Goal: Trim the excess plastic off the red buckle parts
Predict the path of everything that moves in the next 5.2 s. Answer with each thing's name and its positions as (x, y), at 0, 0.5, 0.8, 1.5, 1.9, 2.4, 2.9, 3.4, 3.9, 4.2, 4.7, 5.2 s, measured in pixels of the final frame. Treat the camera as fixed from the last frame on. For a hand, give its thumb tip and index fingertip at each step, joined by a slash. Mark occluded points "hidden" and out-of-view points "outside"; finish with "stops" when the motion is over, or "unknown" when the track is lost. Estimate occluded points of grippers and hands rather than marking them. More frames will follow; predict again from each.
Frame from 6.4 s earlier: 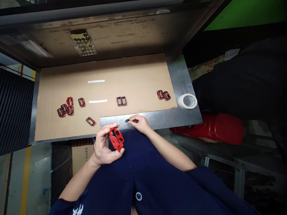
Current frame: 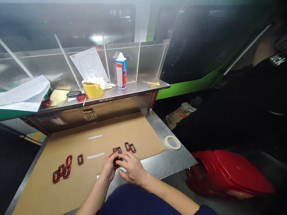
red and black buckle: (117, 161) (119, 172) (122, 173) (121, 177) (121, 178) (120, 180) (122, 179) (121, 177) (117, 175) (118, 177) (119, 179) (120, 182)
red and black buckle: (112, 157) (111, 180) (112, 178) (112, 183) (112, 184) (111, 186) (112, 190) (111, 187) (110, 186) (111, 186) (111, 188) (112, 190)
left hand: (120, 153)/(120, 154) (115, 171)/(121, 172) (114, 163)/(119, 165) (117, 180)/(119, 174) (118, 181)/(119, 177) (121, 187)/(120, 175) (119, 192)/(120, 172) (117, 187)/(118, 169) (121, 192)/(113, 165) (123, 192)/(115, 163) (122, 191)/(117, 165) (122, 198)/(119, 167)
right hand: (121, 170)/(117, 163) (118, 191)/(114, 157) (122, 187)/(117, 157) (120, 196)/(115, 162) (121, 198)/(115, 163) (123, 197)/(115, 165) (128, 181)/(123, 180) (124, 186)/(123, 184) (121, 192)/(121, 188) (121, 190)/(124, 189) (120, 186)/(124, 189) (127, 185)/(123, 182)

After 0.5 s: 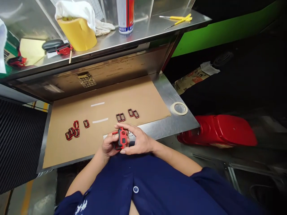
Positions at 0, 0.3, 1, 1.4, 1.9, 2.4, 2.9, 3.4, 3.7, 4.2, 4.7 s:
red and black buckle: (122, 137) (126, 138) (125, 142) (125, 142) (124, 143) (125, 143) (125, 142) (121, 140) (122, 141) (122, 144) (124, 146)
red and black buckle: (115, 142) (116, 141) (116, 145) (116, 146) (115, 147) (116, 150) (115, 148) (114, 147) (115, 147) (115, 150) (116, 151)
left hand: (118, 135)/(125, 135) (117, 128)/(123, 130) (121, 144)/(122, 137) (122, 144)/(123, 140) (125, 148)/(123, 137) (123, 150)/(123, 135) (121, 147)/(122, 134) (125, 151)/(116, 130) (127, 150)/(118, 129) (126, 150)/(121, 131) (126, 154)/(123, 132)
right hand: (122, 151)/(116, 124) (126, 148)/(120, 124) (124, 154)/(118, 128) (125, 155)/(118, 129) (127, 154)/(118, 131) (132, 144)/(127, 143) (128, 148)/(127, 146) (125, 152)/(125, 149) (125, 150)/(128, 150) (124, 149)/(128, 149) (131, 147)/(127, 144)

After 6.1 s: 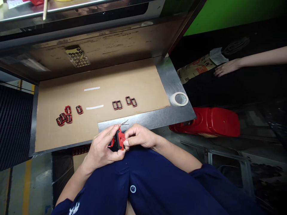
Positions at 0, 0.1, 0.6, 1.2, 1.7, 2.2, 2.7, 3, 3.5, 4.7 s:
left hand: (122, 144)/(121, 125) (122, 144)/(121, 125) (122, 145)/(120, 125) (123, 146)/(120, 125) (122, 146)/(120, 126) (122, 146)/(118, 126) (122, 144)/(116, 125) (120, 142)/(110, 122) (119, 143)/(110, 127) (119, 142)/(120, 133)
right hand: (123, 145)/(126, 147) (123, 145)/(126, 147) (123, 145)/(126, 148) (124, 146)/(126, 149) (127, 146)/(125, 148) (123, 131)/(122, 139) (125, 135)/(121, 135) (120, 141)/(118, 136) (122, 141)/(117, 135) (123, 139)/(118, 136)

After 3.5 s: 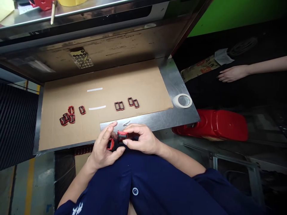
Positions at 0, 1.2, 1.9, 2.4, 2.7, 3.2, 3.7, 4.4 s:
small metal nippers: (127, 124) (127, 124) (127, 124) (127, 124) (127, 124) (127, 124) (129, 124) (134, 122)
red and black buckle: (123, 137) (123, 136) (126, 137) (126, 138) (125, 138) (124, 138) (105, 133) (110, 136)
red and black buckle: (111, 145) (111, 146) (112, 142) (113, 140) (114, 141) (116, 141) (100, 142) (104, 143)
left hand: (121, 145)/(112, 127) (121, 143)/(122, 134) (115, 142)/(118, 134) (127, 149)/(118, 123) (127, 148)/(122, 124) (126, 146)/(123, 125) (107, 144)/(105, 122) (113, 148)/(110, 123)
right hand: (124, 142)/(120, 136) (125, 140)/(120, 137) (128, 130)/(121, 131) (128, 131)/(123, 132) (127, 133)/(123, 132) (124, 135)/(125, 134) (130, 127)/(129, 121) (134, 124)/(132, 121)

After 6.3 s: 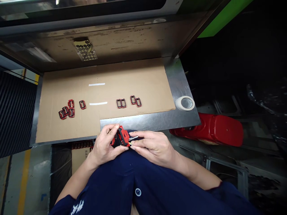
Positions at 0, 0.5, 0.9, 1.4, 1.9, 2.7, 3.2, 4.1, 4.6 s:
small metal nippers: (133, 140) (133, 143) (132, 143) (133, 138) (132, 144) (131, 142) (131, 142) (130, 136) (134, 124)
red and black buckle: (123, 137) (123, 138) (124, 138) (115, 139) (121, 140) (121, 139) (122, 138) (116, 138) (113, 140)
red and black buckle: (113, 142) (113, 142) (114, 142) (108, 145) (111, 145) (111, 143) (111, 143) (107, 142) (106, 144)
left hand: (127, 145)/(120, 123) (127, 147)/(120, 124) (127, 147)/(121, 125) (122, 151)/(109, 130) (123, 147)/(118, 127) (123, 146)/(118, 125) (124, 146)/(118, 126) (122, 147)/(111, 127) (120, 150)/(106, 131)
right hand: (134, 144)/(131, 145) (134, 146)/(130, 148) (134, 145)/(131, 146) (136, 143)/(137, 143) (131, 149)/(131, 150) (131, 149)/(130, 150) (131, 148)/(129, 149) (134, 139)/(133, 140) (134, 126)/(134, 126)

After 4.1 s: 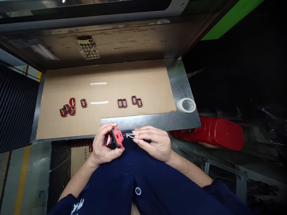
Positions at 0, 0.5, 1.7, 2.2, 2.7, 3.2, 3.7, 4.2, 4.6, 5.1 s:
small metal nippers: (131, 136) (135, 124) stops
red and black buckle: (117, 137) (114, 139) (120, 144) (120, 143) (120, 144) (120, 144) (120, 145) (121, 147) stops
red and black buckle: (109, 140) (107, 143) (111, 148) (110, 148) (110, 148) (110, 148) (110, 150) stops
left hand: (122, 146)/(112, 126) (121, 149)/(108, 130) (124, 148)/(116, 137) (123, 148)/(115, 138) (124, 148)/(114, 138) (125, 149)/(116, 138) (125, 150)/(117, 140) (126, 152)/(118, 141) (127, 155)/(119, 141) (127, 155)/(119, 139)
right hand: (135, 138)/(134, 139) (134, 126)/(134, 126) (122, 140)/(119, 143) (121, 139)/(120, 142) (120, 140)/(119, 143) (123, 141)/(119, 145) (124, 142)/(122, 148) (126, 143)/(124, 149) (127, 143)/(129, 151) (128, 145)/(129, 152)

